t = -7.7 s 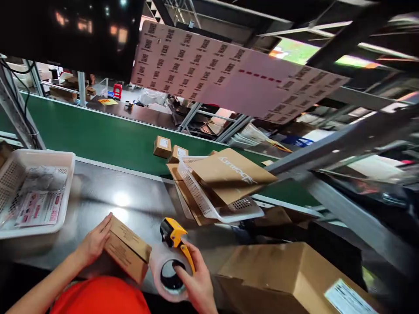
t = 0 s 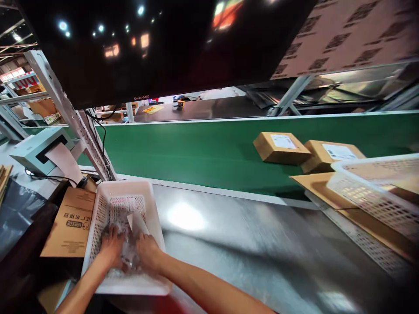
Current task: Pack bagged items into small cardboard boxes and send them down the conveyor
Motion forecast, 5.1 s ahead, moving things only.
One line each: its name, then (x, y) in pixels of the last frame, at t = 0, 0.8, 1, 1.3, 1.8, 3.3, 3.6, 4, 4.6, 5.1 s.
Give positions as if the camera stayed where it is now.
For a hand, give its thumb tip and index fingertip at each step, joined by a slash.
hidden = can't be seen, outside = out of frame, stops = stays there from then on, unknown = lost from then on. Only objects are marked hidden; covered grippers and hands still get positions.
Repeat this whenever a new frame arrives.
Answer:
bunch of items in clear plastic bags: (129, 244) (125, 243) (126, 245) (125, 246) (129, 244) outside outside outside outside hidden
right hand: (142, 263)/(137, 252) (129, 262)/(130, 229) (133, 265)/(132, 242) (131, 265)/(131, 246) (140, 249)/(139, 242) outside outside outside outside outside

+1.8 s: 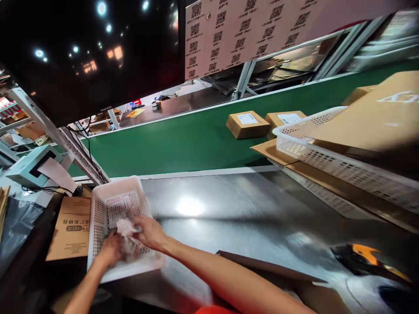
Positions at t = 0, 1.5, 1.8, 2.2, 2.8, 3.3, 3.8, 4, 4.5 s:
small brown cardboard box: (275, 281) (268, 306) (271, 306) (269, 302) (247, 286) (245, 292) (270, 298) (273, 297) (273, 304)
yellow tape dispenser with clear tape roll: (370, 281) (370, 281) (370, 281) (370, 281) (370, 281) (370, 281) outside outside (300, 309)
bunch of items in clear plastic bags: (128, 237) outside outside outside (282, 307) hidden hidden hidden hidden
left hand: (123, 257)/(125, 231) outside/(288, 294) (294, 307)/(290, 310) outside outside/(272, 305) (247, 309)/(247, 284) (249, 292)/(253, 272) (250, 292)/(255, 274) (243, 276)/(252, 280)
right hand: (136, 236)/(135, 230) outside/(332, 311) outside/(336, 311) outside/(327, 308) outside outside/(285, 285) outside outside/(407, 308) outside/(320, 312)

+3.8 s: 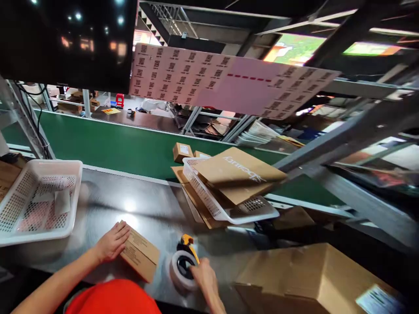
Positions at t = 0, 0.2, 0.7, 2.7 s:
yellow tape dispenser with clear tape roll: (185, 265) (180, 261) (146, 255) outside
left hand: (123, 245)/(131, 234) (123, 245)/(131, 235) (121, 233)/(127, 237) (126, 219)/(120, 233)
right hand: (196, 266)/(195, 261) (185, 262)/(184, 250) (161, 269)/(148, 250) outside/(192, 303)

